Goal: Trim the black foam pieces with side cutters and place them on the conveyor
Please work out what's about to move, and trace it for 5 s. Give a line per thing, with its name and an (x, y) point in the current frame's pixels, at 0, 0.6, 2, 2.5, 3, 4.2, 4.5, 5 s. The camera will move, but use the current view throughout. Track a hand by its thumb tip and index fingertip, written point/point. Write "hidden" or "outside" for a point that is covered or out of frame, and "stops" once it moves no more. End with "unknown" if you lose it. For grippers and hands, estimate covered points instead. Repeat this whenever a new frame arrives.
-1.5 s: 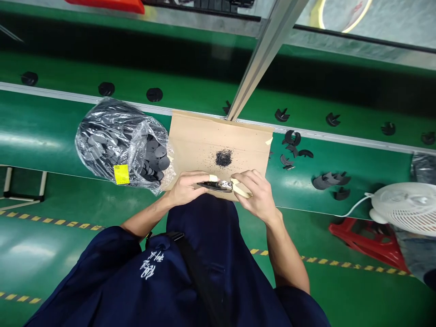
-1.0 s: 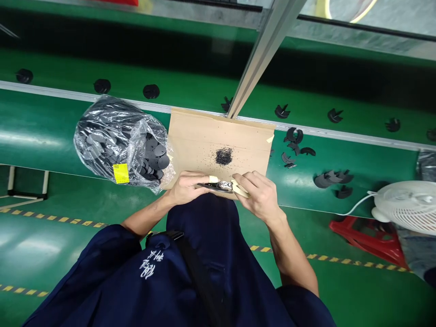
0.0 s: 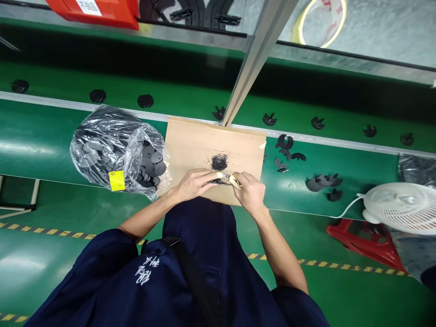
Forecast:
round black foam assembly: (218, 181) (200, 162) (176, 104) stops
notched black foam piece: (219, 114) (219, 114) (211, 151) (205, 186) (213, 202) (163, 223) (166, 221) (157, 212)
flat black foam piece: hidden hidden hidden hidden (153, 151) (192, 188) (193, 188) (198, 187)
left hand: (216, 183)/(222, 175) (190, 149)/(199, 163) (205, 159)/(204, 160) (167, 157)/(166, 152) (158, 150)/(159, 152) (199, 182)/(199, 178) (199, 181)/(199, 176) (202, 182)/(203, 175)
right hand: (234, 177)/(231, 174) (231, 178)/(236, 174) (221, 174)/(224, 160) (214, 177)/(212, 172) (224, 182)/(223, 179) (199, 193)/(201, 185) (198, 191)/(201, 183) (202, 184)/(204, 182)

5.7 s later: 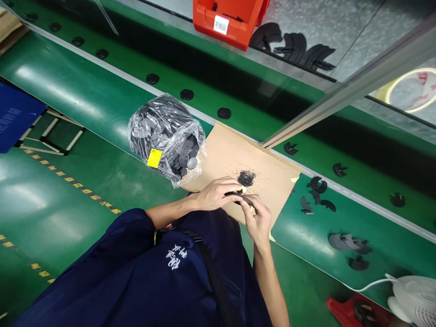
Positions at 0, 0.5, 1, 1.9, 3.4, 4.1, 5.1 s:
side cutters with cream handles: (264, 205) (264, 205) (264, 205) (264, 205) (254, 205) (262, 208) (267, 201)
notched black foam piece: (240, 199) (239, 200) (236, 208) (239, 211) (229, 193) (235, 195) (241, 192)
flat black foam piece: (232, 194) (230, 195) (226, 204) (228, 209) (226, 187) (229, 191) (235, 188)
left hand: (244, 199)/(244, 195) (244, 202)/(242, 199) (240, 212)/(245, 205) (239, 221)/(247, 205) (236, 189)/(235, 184) (242, 197)/(240, 190) (250, 197)/(246, 193)
right hand: (240, 199)/(236, 198) (236, 201)/(232, 200) (237, 209)/(231, 205) (244, 213)/(243, 210) (246, 204)/(260, 201) (254, 209)/(254, 196) (253, 203)/(252, 192)

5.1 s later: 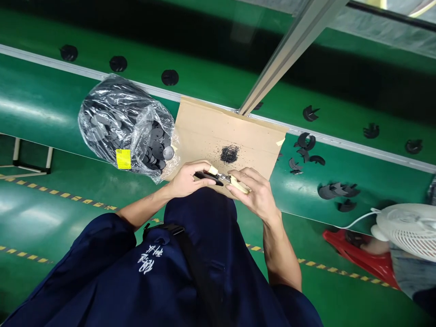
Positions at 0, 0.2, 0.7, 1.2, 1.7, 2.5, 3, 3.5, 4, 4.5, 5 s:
side cutters with cream handles: (235, 183) (234, 184) (238, 168) (240, 172) (219, 190) (236, 184) (235, 183) (236, 184) (236, 184) (237, 188) (233, 188)
notched black foam piece: (210, 178) (210, 178) (218, 172) (214, 163) (209, 178) (215, 177) (215, 177) (216, 178) (216, 179) (214, 184) (215, 188)
flat black foam piece: (202, 175) (202, 175) (213, 171) (208, 163) (206, 177) (206, 174) (206, 174) (207, 175) (207, 175) (206, 181) (206, 185)
left hand: (218, 182)/(217, 177) (217, 181)/(216, 175) (220, 174)/(226, 161) (219, 165)/(218, 160) (211, 177)/(216, 175) (214, 179)/(214, 172) (214, 179)/(214, 171) (215, 180)/(215, 171) (216, 181)/(216, 172) (212, 179)/(217, 176) (213, 184)/(218, 180)
right hand: (226, 186)/(224, 174) (227, 184)/(226, 174) (232, 168)/(236, 159) (227, 171)/(232, 162) (220, 185)/(215, 181) (234, 181)/(226, 171) (232, 181)/(224, 170) (233, 181)/(225, 171) (234, 182)/(225, 171) (234, 184)/(226, 174) (232, 183)/(227, 175)

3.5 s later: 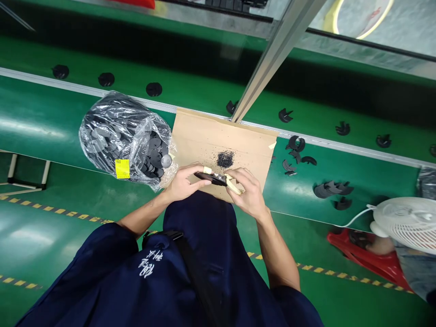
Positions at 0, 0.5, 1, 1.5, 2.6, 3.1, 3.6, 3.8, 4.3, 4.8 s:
side cutters with cream handles: (231, 183) (231, 183) (232, 186) (228, 187) (236, 176) (231, 187) (220, 196) (216, 199) (221, 194) (222, 191)
notched black foam piece: (212, 179) (212, 180) (211, 185) (212, 187) (207, 173) (212, 179) (211, 183) (210, 185) (208, 187) (206, 190)
flat black foam piece: (204, 176) (203, 177) (203, 182) (204, 186) (203, 173) (205, 179) (205, 182) (203, 185) (203, 186) (202, 190)
left hand: (212, 181)/(211, 172) (212, 182)/(212, 173) (208, 180)/(213, 177) (210, 184)/(214, 180) (208, 174)/(211, 169) (213, 182)/(215, 175) (207, 186)/(209, 176) (207, 184)/(210, 181) (209, 183)/(208, 184) (213, 188)/(210, 191)
right hand: (228, 182)/(220, 172) (229, 182)/(221, 172) (229, 184)/(221, 174) (227, 183)/(222, 176) (227, 175)/(228, 166) (223, 182)/(221, 179) (219, 190)/(212, 185) (217, 192)/(209, 188) (217, 190)/(213, 184) (214, 188)/(214, 183)

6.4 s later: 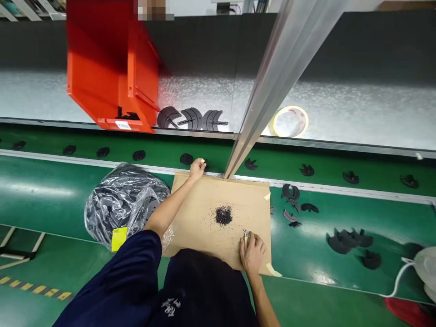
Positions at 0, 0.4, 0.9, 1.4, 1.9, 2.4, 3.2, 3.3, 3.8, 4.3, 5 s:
notched black foam piece: (203, 164) (204, 241) (203, 252) (199, 266) (197, 268) (196, 269) (202, 267) (203, 268) (201, 269) stops
flat black foam piece: hidden hidden (151, 215) (179, 261) (183, 260) (183, 266) (190, 265) (190, 266) (186, 270) stops
left hand: (204, 166)/(205, 166) (199, 236)/(198, 235) (157, 223)/(159, 217) (181, 261)/(180, 258) (186, 257)/(190, 239) (190, 260)/(195, 249) (194, 264)/(199, 249) (193, 267)/(198, 251) (194, 275)/(197, 262) (194, 281)/(196, 261) (195, 277)/(197, 262)
right hand: (242, 237)/(247, 231) (203, 239)/(201, 233) (201, 253)/(203, 249) (194, 267)/(197, 259) (192, 269)/(196, 266) (190, 270)/(195, 268) (194, 268)/(201, 265) (194, 268)/(200, 264) (193, 274)/(199, 266) (192, 277)/(195, 270) (193, 274)/(194, 267)

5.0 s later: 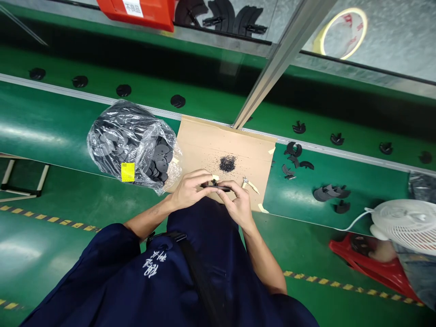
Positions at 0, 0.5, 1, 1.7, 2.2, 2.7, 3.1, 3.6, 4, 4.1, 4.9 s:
notched black foam piece: (219, 187) (219, 186) (220, 185) (222, 185) (221, 187) (220, 189) (219, 191) (216, 193) (215, 191) (217, 191) (212, 180)
flat black foam piece: (208, 185) (208, 183) (208, 183) (211, 183) (211, 186) (209, 188) (209, 190) (205, 192) (204, 189) (207, 188) (207, 174)
left hand: (218, 189)/(219, 181) (219, 186)/(217, 181) (220, 186)/(219, 180) (222, 187)/(221, 180) (219, 188)/(224, 177) (219, 191)/(224, 179) (218, 191)/(223, 183) (218, 195)/(222, 186) (218, 196)/(221, 185) (219, 195)/(221, 186) (210, 169)/(213, 169)
right hand: (216, 187)/(215, 186) (216, 186)/(215, 184) (217, 186)/(217, 185) (219, 185)/(219, 184) (219, 187)/(218, 184) (219, 188)/(217, 185) (216, 191)/(213, 188) (214, 194)/(210, 191) (215, 194)/(212, 191) (216, 193)/(214, 190) (236, 179)/(243, 174)

